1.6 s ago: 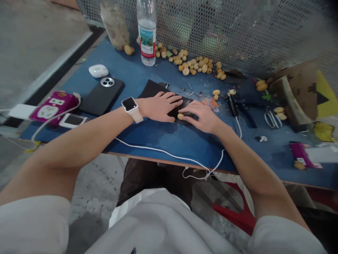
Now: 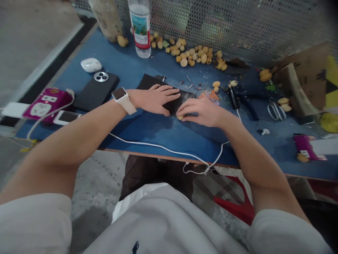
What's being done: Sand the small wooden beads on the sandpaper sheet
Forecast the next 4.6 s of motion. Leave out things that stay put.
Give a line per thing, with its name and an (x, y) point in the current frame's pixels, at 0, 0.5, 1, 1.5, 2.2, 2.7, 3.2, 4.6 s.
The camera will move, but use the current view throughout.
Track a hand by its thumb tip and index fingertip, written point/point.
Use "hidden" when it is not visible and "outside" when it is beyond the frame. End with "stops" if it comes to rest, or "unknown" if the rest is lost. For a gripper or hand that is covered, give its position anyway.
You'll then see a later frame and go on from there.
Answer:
small wooden bead: (180, 117) (187, 119) (181, 116) (177, 111) (182, 102) (184, 96) (181, 107) (180, 99)
right hand: (180, 118)/(175, 120) (183, 120)/(180, 120) (182, 118)/(179, 119) (179, 115)/(175, 115) (179, 107)/(178, 105) (179, 103)/(180, 101) (179, 108)/(180, 106) (178, 103)/(179, 101)

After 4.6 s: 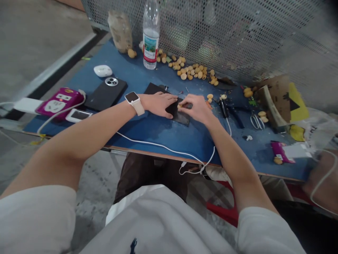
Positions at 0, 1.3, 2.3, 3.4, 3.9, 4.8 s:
small wooden bead: (180, 107) (180, 105) (179, 114) (183, 98) (182, 98) (184, 100)
right hand: (177, 109)/(178, 108) (176, 111)/(178, 110) (176, 114)/(179, 112) (181, 102)/(182, 100) (180, 102)/(182, 100) (183, 103)/(184, 101)

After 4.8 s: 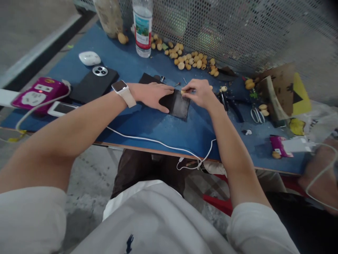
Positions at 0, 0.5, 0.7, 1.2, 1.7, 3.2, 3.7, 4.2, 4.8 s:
small wooden bead: (183, 92) (184, 95) (187, 95) (183, 92) (183, 93) (209, 74) (207, 75) (201, 84) (198, 86)
right hand: (181, 96)/(182, 94) (181, 97)/(180, 95) (183, 96)/(183, 95) (179, 94)/(179, 93) (182, 96)/(181, 96) (213, 73)/(206, 70) (212, 74)/(206, 70) (199, 85)/(197, 83) (194, 87)/(192, 85)

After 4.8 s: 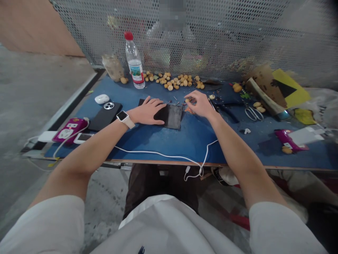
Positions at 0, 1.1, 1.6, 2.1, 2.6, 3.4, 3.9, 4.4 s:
left hand: (165, 122)/(166, 105) (170, 125)/(164, 106) (169, 128)/(166, 103) (169, 128)/(169, 105) (167, 127)/(171, 123) (165, 118)/(166, 119) (176, 136)/(169, 135) (161, 114)/(165, 114)

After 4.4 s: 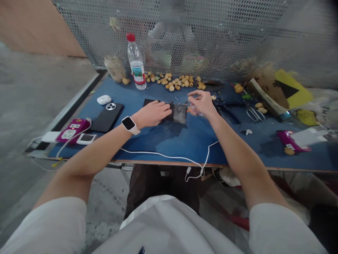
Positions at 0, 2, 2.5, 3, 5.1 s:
small wooden bead: (190, 98) hidden hidden (198, 92) (187, 98)
black sandpaper sheet: (165, 111) hidden hidden (194, 66) hidden
left hand: (162, 115)/(166, 114) (235, 75)/(234, 75) unknown
right hand: (188, 98)/(187, 97) (185, 100)/(180, 94) unknown

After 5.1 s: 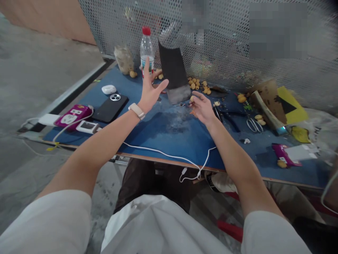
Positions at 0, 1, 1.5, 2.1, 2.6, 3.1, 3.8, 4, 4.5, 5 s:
small wooden bead: (192, 99) (186, 101) (184, 102) stops
black sandpaper sheet: hidden (169, 80) (170, 66) (177, 60) (167, 73) (168, 94) (168, 94) (168, 94) (167, 95) hidden
right hand: (191, 97)/(192, 94) (184, 101)/(185, 94) (184, 102)/(183, 96) (184, 102)/(182, 99) (186, 100)/(184, 98) (183, 102)/(181, 102) (184, 101)/(183, 101) (186, 99)/(183, 103) (186, 98)/(183, 103) (186, 95)/(183, 103)

